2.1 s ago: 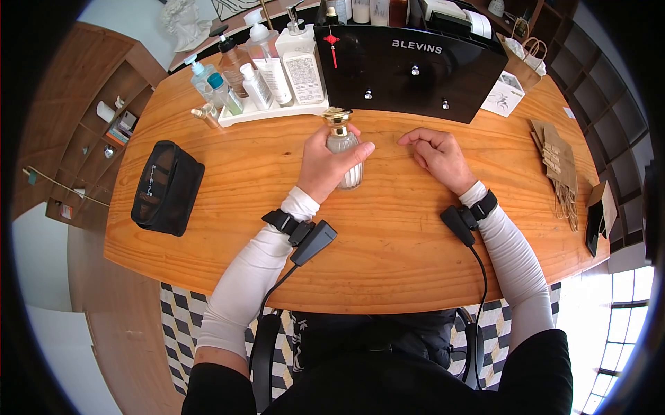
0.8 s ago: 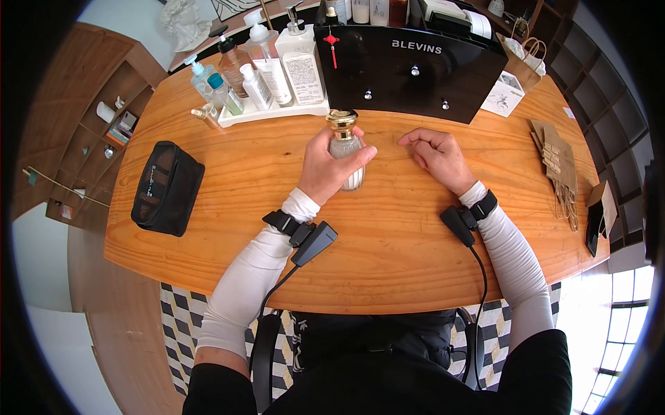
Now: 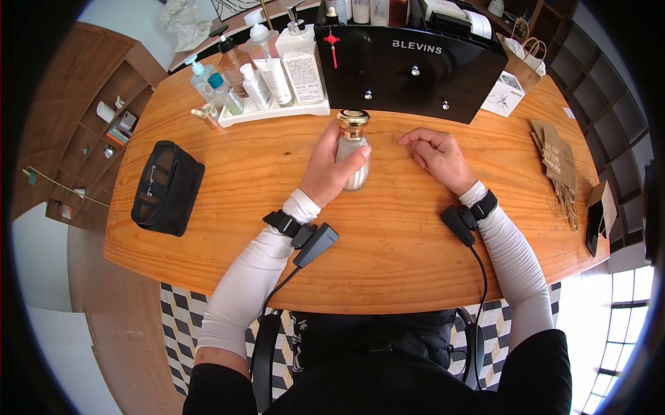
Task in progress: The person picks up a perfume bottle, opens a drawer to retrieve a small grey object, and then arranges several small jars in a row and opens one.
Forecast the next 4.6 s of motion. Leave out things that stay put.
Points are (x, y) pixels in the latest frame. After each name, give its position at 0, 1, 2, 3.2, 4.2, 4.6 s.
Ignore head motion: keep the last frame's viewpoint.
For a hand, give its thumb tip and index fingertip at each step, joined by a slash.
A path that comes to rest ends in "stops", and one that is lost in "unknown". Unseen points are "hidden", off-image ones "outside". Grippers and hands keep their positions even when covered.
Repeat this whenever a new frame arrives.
ribbed perfume bottle with gold cap: (353, 151) (349, 138) (352, 136) (358, 135) stops
left hand: (368, 151)/(362, 129) (355, 143)/(351, 115) (355, 156)/(354, 115) (359, 149)/(355, 119) (368, 152)/(356, 119) (369, 153)/(355, 115)

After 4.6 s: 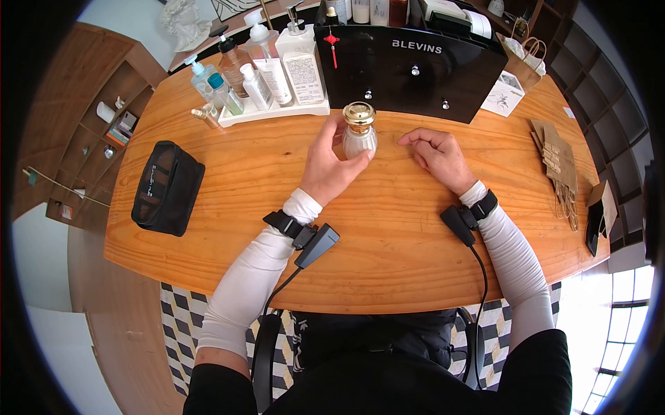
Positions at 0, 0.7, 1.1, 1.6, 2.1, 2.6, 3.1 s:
left hand: (369, 153)/(355, 115) (361, 149)/(355, 117) (367, 150)/(356, 118) (367, 146)/(356, 118) (362, 151)/(357, 117) (357, 155)/(357, 119) (353, 149)/(355, 122)

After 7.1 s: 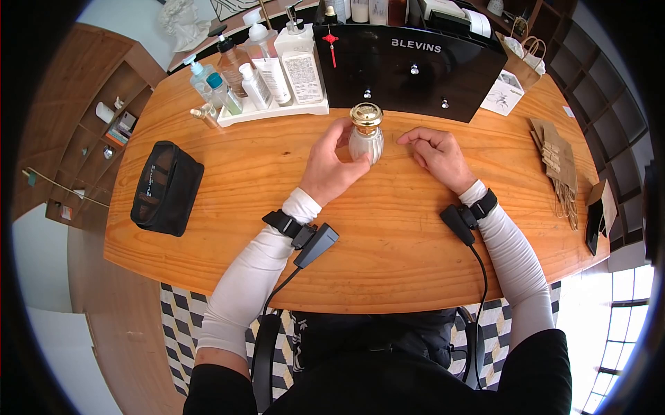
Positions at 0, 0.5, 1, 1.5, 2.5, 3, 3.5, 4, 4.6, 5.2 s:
ribbed perfume bottle with gold cap: (366, 136) (369, 138) (369, 139) (369, 140) (368, 140) (354, 137) (350, 137) stops
left hand: (369, 155)/(361, 123) (378, 157)/(364, 123) (376, 153)/(365, 130) (379, 159)/(366, 132) (382, 165)/(370, 129) (362, 134)/(362, 131) (347, 123)/(353, 138) (366, 138)/(350, 129) (369, 143)/(349, 127) (371, 144)/(349, 125)

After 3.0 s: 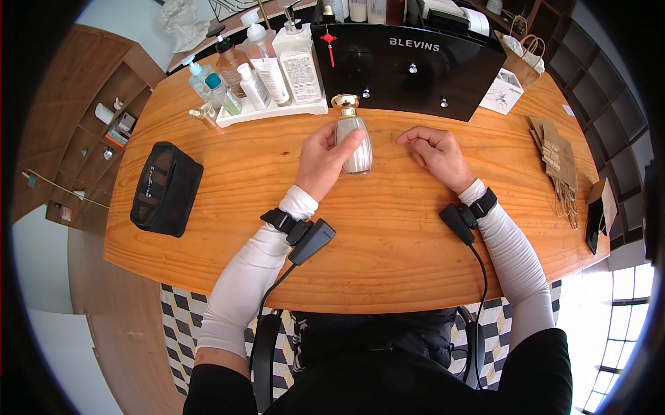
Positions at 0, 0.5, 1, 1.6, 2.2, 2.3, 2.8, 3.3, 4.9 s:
left hand: (361, 133)/(360, 131) (345, 122)/(351, 138) (365, 138)/(349, 129) (367, 142)/(347, 127) (370, 143)/(347, 124) (370, 144)/(348, 126) (369, 143)/(349, 125) (352, 134)/(346, 123) (363, 140)/(343, 109)

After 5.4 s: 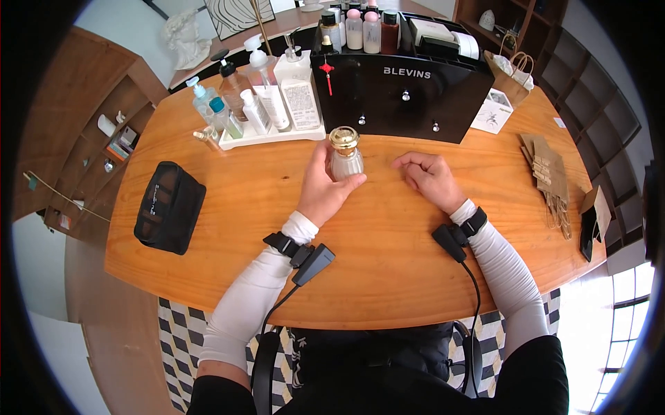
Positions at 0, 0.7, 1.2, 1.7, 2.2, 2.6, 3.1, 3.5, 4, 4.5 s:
ribbed perfume bottle with gold cap: (346, 157) (351, 157) (354, 157) (355, 156) (354, 156) (352, 156) (387, 181) (428, 199) stops
small black drawer: (362, 117) (362, 117) (362, 117) (362, 117) (362, 117) (362, 117) (362, 117) (362, 117) (364, 120) (363, 144)
small frosted bottle with black cap: (330, 32) (330, 32) (335, 32) (349, 35) (354, 35) stops
left hand: (364, 177)/(346, 144) (364, 179)/(347, 145) (364, 177)/(344, 146) (365, 178)/(345, 145) (365, 178)/(345, 146) (365, 179)/(345, 145) (398, 213)/(380, 167) (372, 162)/(368, 143) (366, 123)/(368, 120) (364, 163)/(368, 160)
right hand: (408, 167)/(395, 168) (351, 3)/(361, 8) (313, 17)/(332, 10) (330, 14)/(342, 11) (335, 7)/(348, 1) (389, 73)/(416, 92) (416, 160)/(422, 180) (420, 158)/(413, 163) (422, 156)/(422, 167) (446, 137)/(445, 157)

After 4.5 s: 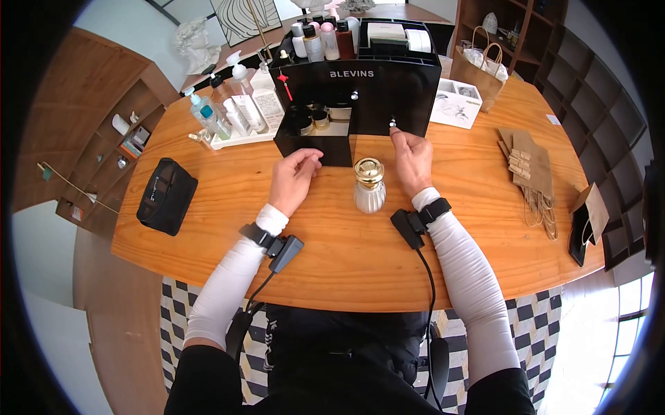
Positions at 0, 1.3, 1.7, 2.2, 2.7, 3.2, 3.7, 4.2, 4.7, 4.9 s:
small black drawer: (315, 141) (309, 155) (309, 155) (321, 120) (323, 121) (323, 121) hidden hidden hidden hidden
wide black jewelry drawer: (354, 93) (354, 93) (354, 93) (354, 93) (356, 93) (357, 104) (355, 112) stops
dark grey curved hair clip: hidden hidden hidden hidden hidden (384, 102) (384, 102) (384, 102) (384, 102) (399, 107)
left hand: (315, 157)/(321, 155) (312, 163)/(306, 164) (314, 164)/(308, 163) (319, 133)/(321, 111) (357, 98)/(349, 93) (351, 116)/(355, 113) (351, 137)/(354, 133) (347, 109)/(345, 106) (365, 95)/(364, 93) (374, 99)/(371, 97)
right hand: (391, 130)/(396, 150) (373, 149)/(382, 160) stops

